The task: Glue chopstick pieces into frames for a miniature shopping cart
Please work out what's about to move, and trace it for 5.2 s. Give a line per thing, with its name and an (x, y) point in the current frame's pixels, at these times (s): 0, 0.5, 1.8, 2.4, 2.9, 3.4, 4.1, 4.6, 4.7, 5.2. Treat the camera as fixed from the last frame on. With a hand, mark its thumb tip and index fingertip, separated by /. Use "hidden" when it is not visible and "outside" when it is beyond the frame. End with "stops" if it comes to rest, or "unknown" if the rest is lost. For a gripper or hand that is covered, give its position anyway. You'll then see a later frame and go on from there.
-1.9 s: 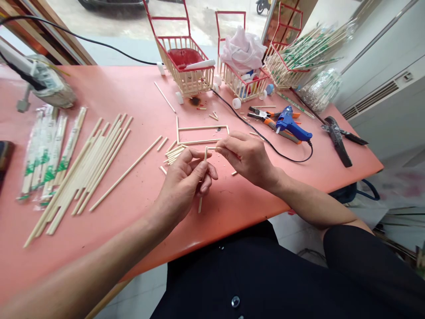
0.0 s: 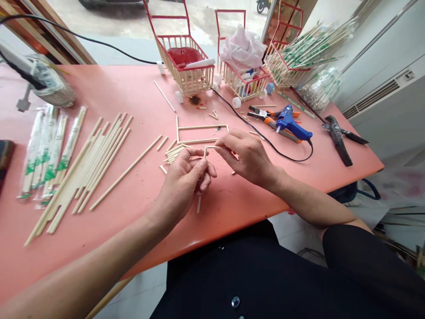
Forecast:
L-shaped glued chopstick piece: (203, 168) (202, 172) (205, 176) (202, 175) (203, 175) (203, 176) (201, 178) (204, 183) (204, 183) (197, 172)
left hand: (216, 159)/(205, 156) (207, 157)/(211, 153) (213, 159)/(215, 159) (211, 158)/(209, 152) (216, 158)/(212, 152) (215, 159)/(214, 152) (216, 161)/(212, 156) (224, 167)/(219, 161) (226, 168)/(219, 163) (218, 158)/(205, 151)
right hand: (214, 146)/(218, 153) (215, 146)/(217, 153) (217, 146)/(219, 154) (216, 146)/(218, 153) (216, 147)/(218, 154) (216, 147)/(218, 154) (213, 147)/(210, 143) (212, 147)/(215, 153) (212, 148)/(215, 153) (219, 142)/(213, 146)

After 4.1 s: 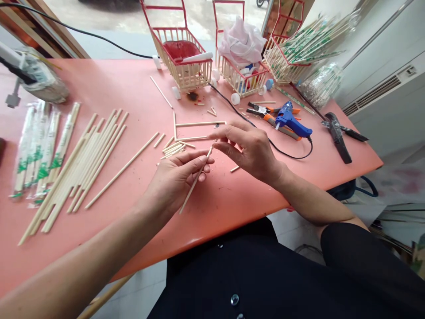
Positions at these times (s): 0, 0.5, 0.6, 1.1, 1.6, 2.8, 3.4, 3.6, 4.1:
L-shaped glued chopstick piece: (199, 175) (202, 181) (202, 181) (195, 170) (203, 143) (206, 154) stops
left hand: (214, 158)/(210, 153) (223, 164)/(217, 159) (224, 165)/(217, 160) (216, 155)/(203, 148) (208, 149)/(198, 146) (211, 153)/(201, 154) (211, 153)/(205, 153) (211, 153)/(205, 152) (207, 150)/(203, 152)
right hand: (211, 144)/(208, 140) (210, 144)/(213, 150) (210, 145)/(213, 151) (217, 139)/(212, 143) (210, 144)/(212, 151) (214, 152)/(212, 157) stops

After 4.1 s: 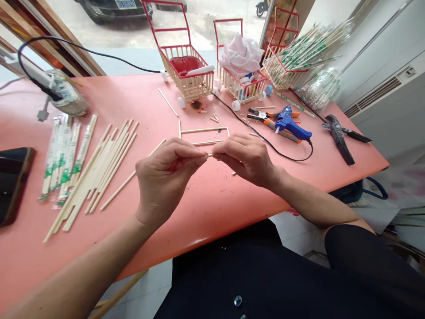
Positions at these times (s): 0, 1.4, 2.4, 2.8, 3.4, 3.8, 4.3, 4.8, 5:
L-shaped glued chopstick piece: (209, 155) (197, 168) (197, 196) (196, 194) (206, 150) (206, 153) (192, 174) (209, 156) (209, 157)
left hand: (209, 155)/(206, 156) (204, 143)/(206, 140) (220, 163)/(204, 159) (218, 162)/(207, 157) (211, 152)/(205, 151) (208, 154)/(206, 156) (210, 152)/(209, 148) (209, 156)/(211, 153) (209, 156)/(211, 154)
right hand: (213, 155)/(212, 159) (214, 149)/(214, 156) (206, 160)/(211, 168) (206, 161)/(210, 168) (210, 154)/(214, 160) (210, 156)/(214, 164) (212, 154)/(213, 162) (212, 155)/(215, 166) (212, 156)/(216, 167)

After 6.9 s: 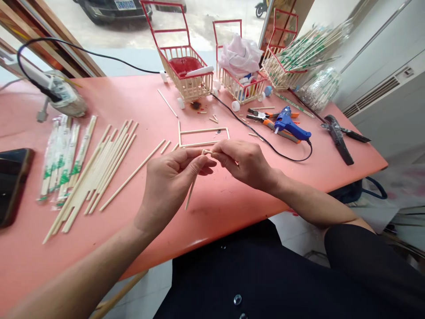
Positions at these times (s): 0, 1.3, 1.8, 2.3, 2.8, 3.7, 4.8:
L-shaped glued chopstick piece: (193, 182) (191, 194) (196, 182) stops
left hand: (212, 154)/(214, 158) (209, 158)/(213, 169) (208, 154)/(209, 152) (207, 157)/(210, 158) (207, 158)/(210, 161) stops

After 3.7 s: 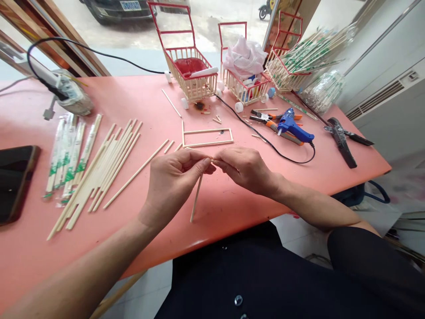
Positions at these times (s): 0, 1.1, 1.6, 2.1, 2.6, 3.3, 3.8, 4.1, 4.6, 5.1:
left hand: (212, 159)/(214, 162) (212, 158)/(215, 163) (212, 159)/(216, 161) (212, 159)/(216, 162) (212, 159)/(215, 162) (207, 150)/(214, 153) (211, 155)/(211, 165) (211, 156)/(211, 167) (212, 156)/(210, 157) (211, 158)/(206, 160)

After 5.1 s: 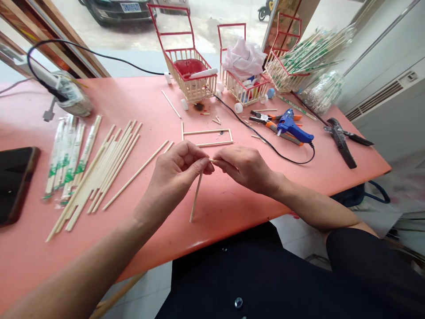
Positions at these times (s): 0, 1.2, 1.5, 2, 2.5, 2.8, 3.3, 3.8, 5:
L-shaped glued chopstick piece: (199, 184) (197, 184) (196, 186) (198, 172) (199, 173) (204, 178) (206, 180) (206, 181) (198, 172)
left hand: (211, 159)/(206, 161) (212, 157)/(212, 163) (211, 159)/(212, 165) (209, 147)/(209, 151) (209, 149)/(206, 153) (218, 155)/(212, 163) (222, 158)/(217, 164) (223, 159)/(217, 164) (213, 149)/(207, 153)
right hand: (212, 162)/(214, 169) (214, 157)/(218, 166) (215, 159)/(219, 169) (209, 163)/(212, 155) (215, 154)/(216, 160) (208, 155)/(213, 157) (205, 160)/(215, 161) (209, 162)/(216, 162) (219, 140)/(219, 157)

